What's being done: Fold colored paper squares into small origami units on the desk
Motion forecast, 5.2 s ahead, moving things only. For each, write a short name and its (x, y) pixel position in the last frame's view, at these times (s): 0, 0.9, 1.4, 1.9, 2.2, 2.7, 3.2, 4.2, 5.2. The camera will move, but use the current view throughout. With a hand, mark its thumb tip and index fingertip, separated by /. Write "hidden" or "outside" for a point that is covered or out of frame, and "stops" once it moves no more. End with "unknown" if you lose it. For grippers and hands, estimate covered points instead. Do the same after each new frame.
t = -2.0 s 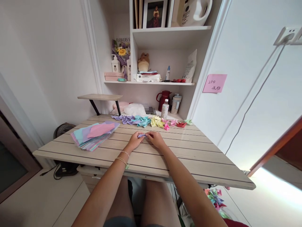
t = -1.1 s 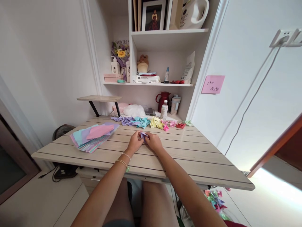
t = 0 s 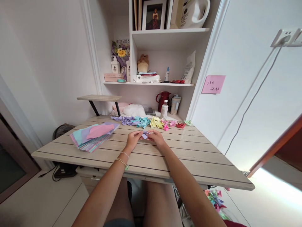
left hand: (143, 133)/(144, 133) (144, 135)/(145, 133) (144, 137)/(143, 134) (144, 137)/(144, 136) (143, 135)/(143, 136) (143, 138)/(142, 134) (144, 137)/(146, 137) (146, 139)/(145, 136) (146, 141)/(144, 136)

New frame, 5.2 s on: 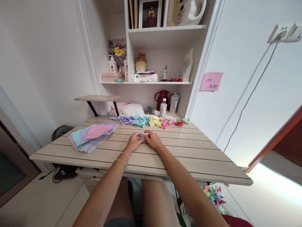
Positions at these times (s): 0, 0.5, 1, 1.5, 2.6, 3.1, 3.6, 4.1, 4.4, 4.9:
left hand: (145, 140)/(143, 135) (145, 141)/(145, 137) (143, 137)/(141, 134) (142, 134)/(141, 134) (144, 137)/(141, 133) (141, 135)/(139, 131) (140, 133)/(140, 131) (145, 138)/(144, 135) stops

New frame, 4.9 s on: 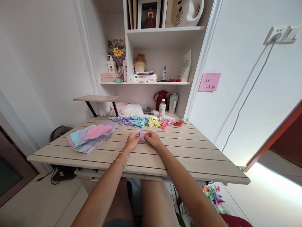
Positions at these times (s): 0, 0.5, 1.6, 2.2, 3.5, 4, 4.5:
purple folded origami piece: (142, 136) (142, 134) (166, 125) hidden (150, 123) (117, 126) (117, 126)
pink paper square: (97, 131) (97, 131) (97, 131) (97, 131) (97, 131) (97, 131) (119, 125)
right hand: (145, 136)/(144, 137) (142, 137)/(143, 138) (167, 129)/(167, 127) unknown

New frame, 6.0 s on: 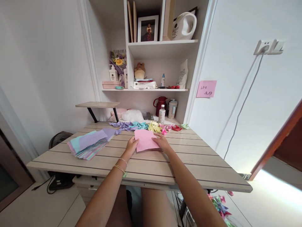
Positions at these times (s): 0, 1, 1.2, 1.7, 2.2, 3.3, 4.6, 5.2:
left hand: (140, 140)/(140, 138) (137, 138)/(129, 135) (138, 138)/(130, 135) (140, 141)/(136, 135) (139, 137)/(142, 139) (142, 140)/(143, 142) (143, 140)/(144, 144) (145, 144)/(144, 145)
right hand: (152, 139)/(153, 135) (149, 146)/(144, 141) (148, 150)/(142, 138) (145, 148)/(141, 144) (147, 144)/(146, 142) (149, 139)/(149, 142) (149, 137)/(148, 140) (151, 139)/(150, 139)

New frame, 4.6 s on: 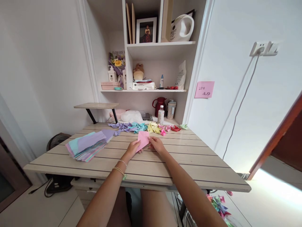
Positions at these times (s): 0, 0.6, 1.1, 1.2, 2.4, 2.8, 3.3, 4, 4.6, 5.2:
left hand: (142, 141)/(143, 145) (144, 145)/(144, 146) (145, 145)/(144, 146) (146, 146)/(145, 147) (139, 140)/(137, 139) (139, 141)/(136, 138) (143, 145)/(141, 140) (146, 147)/(144, 141) (143, 144)/(143, 143) (143, 143)/(143, 144)
right hand: (149, 138)/(148, 141) (150, 140)/(149, 140) (148, 143)/(147, 142) (148, 144)/(147, 143) (144, 147)/(141, 140) (148, 140)/(146, 137) (147, 144)/(145, 137) (146, 143)/(145, 139) (147, 142)/(147, 140) (146, 143)/(146, 138)

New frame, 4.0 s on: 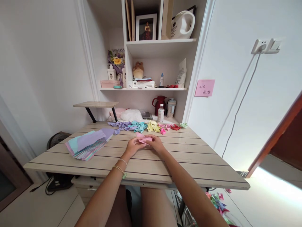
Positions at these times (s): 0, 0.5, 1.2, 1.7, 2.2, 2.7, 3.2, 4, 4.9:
left hand: (146, 146)/(144, 140) (143, 143)/(142, 141) (143, 142)/(143, 142) (143, 141)/(142, 146) (142, 141)/(142, 144) (142, 141)/(143, 145) (142, 141)/(141, 141) (138, 137)/(137, 143) (138, 137)/(139, 142)

